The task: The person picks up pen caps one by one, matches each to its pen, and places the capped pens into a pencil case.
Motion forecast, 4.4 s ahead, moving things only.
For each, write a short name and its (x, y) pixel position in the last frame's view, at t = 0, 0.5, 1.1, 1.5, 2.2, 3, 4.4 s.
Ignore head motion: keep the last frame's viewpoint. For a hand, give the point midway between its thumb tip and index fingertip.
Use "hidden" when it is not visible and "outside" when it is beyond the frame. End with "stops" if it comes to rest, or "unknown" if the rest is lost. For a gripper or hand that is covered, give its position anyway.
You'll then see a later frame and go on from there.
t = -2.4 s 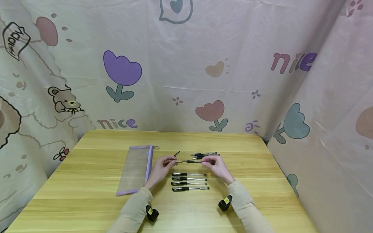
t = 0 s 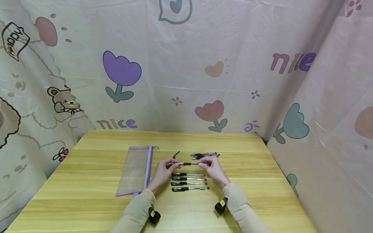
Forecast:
clear pen with black grip: (195, 164) (195, 164) (195, 165) (195, 165) (194, 164) (192, 168) (190, 171)
clear pen cap with black clip: (181, 164) (180, 164) (179, 165) (180, 165) (179, 164) (178, 168) (176, 171)

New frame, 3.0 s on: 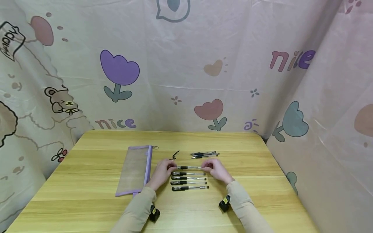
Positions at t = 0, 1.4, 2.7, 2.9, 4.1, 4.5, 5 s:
left hand: (172, 169) (169, 166) (167, 166) (167, 166) (165, 164) stops
right hand: (198, 171) (201, 164) (202, 159) (202, 159) (205, 161) (203, 161) (202, 163)

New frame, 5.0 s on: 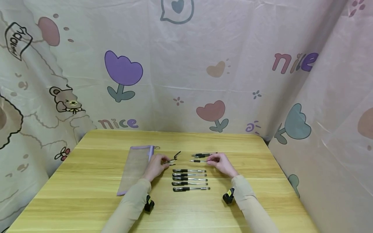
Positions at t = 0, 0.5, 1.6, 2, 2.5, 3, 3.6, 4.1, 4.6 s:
clear pen with black grip: (205, 161) (205, 161) (205, 161) (203, 160) (202, 161) (200, 161) (199, 162) stops
clear pen cap with black clip: (171, 164) (171, 164) (175, 160) (179, 161) (181, 162) stops
left hand: (165, 165) (165, 165) (168, 161) (172, 163) (175, 163) stops
right hand: (204, 164) (204, 164) (204, 163) (202, 163) (200, 163) (199, 163) (198, 164) stops

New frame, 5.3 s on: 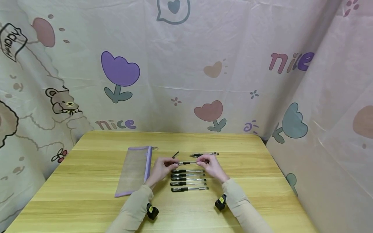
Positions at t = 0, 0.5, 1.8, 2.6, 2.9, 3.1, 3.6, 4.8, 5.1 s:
right hand: (192, 164) (192, 164) (197, 165) (198, 168) (198, 169) (198, 169) (198, 169) (201, 162) (204, 158)

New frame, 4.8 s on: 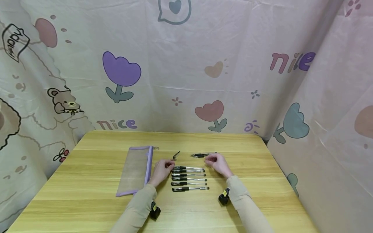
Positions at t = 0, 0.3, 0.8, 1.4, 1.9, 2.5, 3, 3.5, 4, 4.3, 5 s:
left hand: (170, 166) (169, 165) (168, 163) (167, 164) (167, 164) (166, 164) (165, 163) stops

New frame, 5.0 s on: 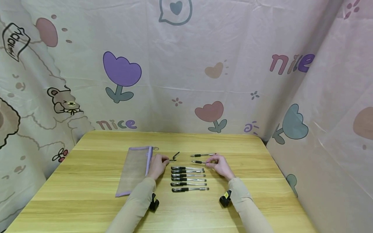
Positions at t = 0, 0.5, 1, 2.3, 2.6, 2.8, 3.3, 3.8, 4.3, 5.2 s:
clear pen with black grip: (206, 163) (206, 163) (206, 163) (202, 160) (201, 160) (200, 160) (199, 160) (198, 160) stops
clear pen cap with black clip: (172, 161) (173, 161) (172, 161) (178, 161) (180, 161) stops
left hand: (164, 161) (165, 161) (164, 163) (172, 163) (174, 163) stops
right hand: (203, 166) (203, 166) (203, 166) (198, 162) (197, 162) (197, 162) (196, 163) (194, 163) stops

